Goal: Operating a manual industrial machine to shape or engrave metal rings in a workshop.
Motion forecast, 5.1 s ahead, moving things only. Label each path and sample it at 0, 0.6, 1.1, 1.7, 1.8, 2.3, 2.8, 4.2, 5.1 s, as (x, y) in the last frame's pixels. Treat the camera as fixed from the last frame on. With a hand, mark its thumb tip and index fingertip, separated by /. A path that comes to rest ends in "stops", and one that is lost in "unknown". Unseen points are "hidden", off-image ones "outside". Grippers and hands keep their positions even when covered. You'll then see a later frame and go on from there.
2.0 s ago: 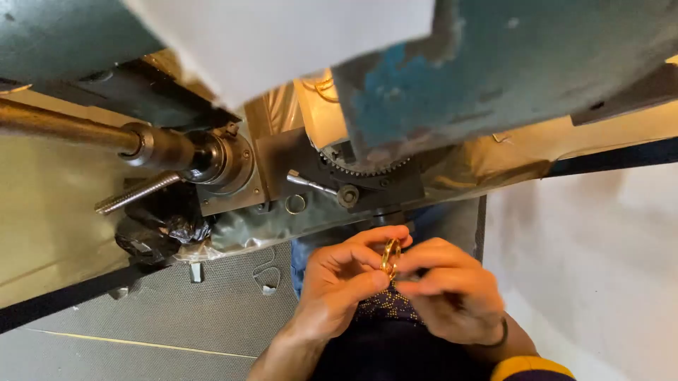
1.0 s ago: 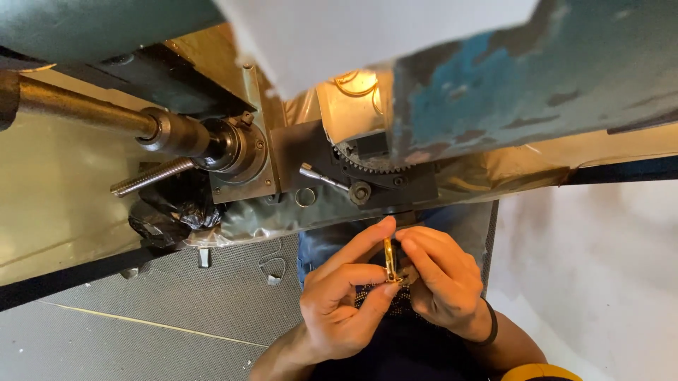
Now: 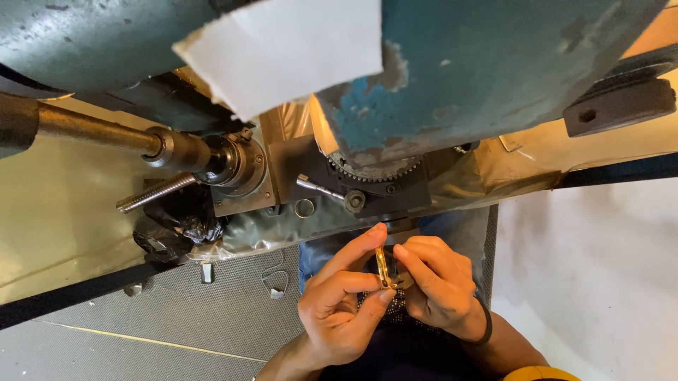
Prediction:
gold ring: (382, 267) (389, 273) (394, 279) (375, 280) (377, 280) (376, 282) (364, 285) (370, 293) (357, 278)
small red-handled pliers: (404, 280) (410, 316) (408, 298) (421, 285) (418, 288) (419, 279) (404, 265) (394, 271) (394, 274)
left hand: (388, 289)/(383, 288) (396, 283)/(406, 273) (386, 275)/(398, 265) (376, 264)/(385, 266) (377, 264)/(386, 266) (382, 269)/(384, 268) (358, 265)/(367, 262) (362, 271)/(374, 269) (374, 275)/(380, 271)
right hand: (410, 266)/(400, 248) (407, 297)/(406, 270) (402, 276)/(405, 262) (394, 273)/(396, 273) (392, 270)/(397, 272) (395, 275)/(397, 272) (412, 251)/(406, 234) (410, 260)/(396, 238) (400, 265)/(394, 241)

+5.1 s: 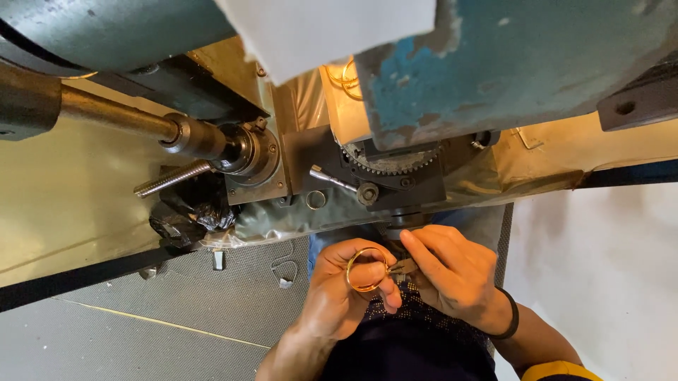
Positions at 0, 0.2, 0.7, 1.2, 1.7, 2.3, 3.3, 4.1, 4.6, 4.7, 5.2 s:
gold ring: (367, 270) (367, 270) (370, 272) (372, 269) (377, 269) (381, 267) (399, 205) (406, 202) hidden hidden hidden
small red-handled pliers: (405, 267) (404, 268) (407, 267) (414, 270) (424, 267) (430, 252) (529, 160) stops
left hand: (384, 268)/(391, 264) (383, 269)/(392, 265) (385, 268)/(390, 265) (383, 266)/(385, 264) (387, 266)/(391, 265) (394, 261)/(394, 267) (379, 184)/(396, 170) (416, 237)/(407, 171) (335, 96)/(362, 78) (372, 80)/(365, 48) (374, 90)/(347, 96)
right hand: (411, 258)/(406, 234) (410, 261)/(403, 235) (409, 258)/(414, 235) (397, 260)/(391, 251) (400, 262)/(392, 250) (404, 255)/(392, 247) (501, 179)/(502, 179) (420, 226)/(409, 221) outside outside (497, 10)/(486, 59)

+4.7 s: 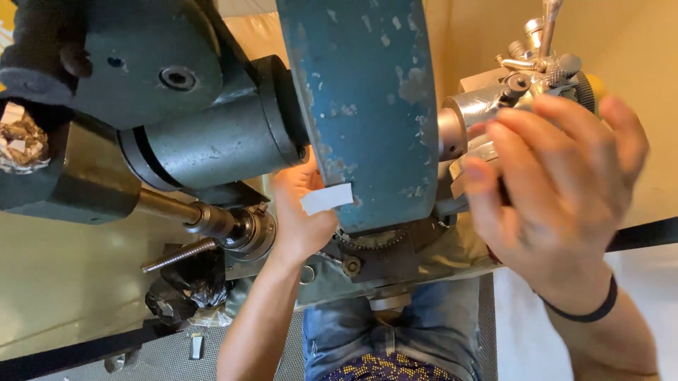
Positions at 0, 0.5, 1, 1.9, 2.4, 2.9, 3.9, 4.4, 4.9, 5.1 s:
left hand: (355, 186)/(349, 167) (356, 192)/(337, 197) (345, 189)/(352, 194) (341, 187)/(369, 164) (365, 146)/(377, 134) (368, 144)/(380, 126) (366, 141)/(370, 137) (374, 130)/(375, 129) (377, 174)/(371, 134) (365, 176)/(363, 179)
right hand: (478, 153)/(490, 132) (428, 150)/(425, 177) (422, 150)/(423, 177) (440, 155)/(430, 170) (417, 169)/(436, 168) (419, 158)/(440, 160) (379, 167)/(402, 166) (374, 152)/(412, 183) (483, 141)/(467, 145) (609, 66)/(577, 45)

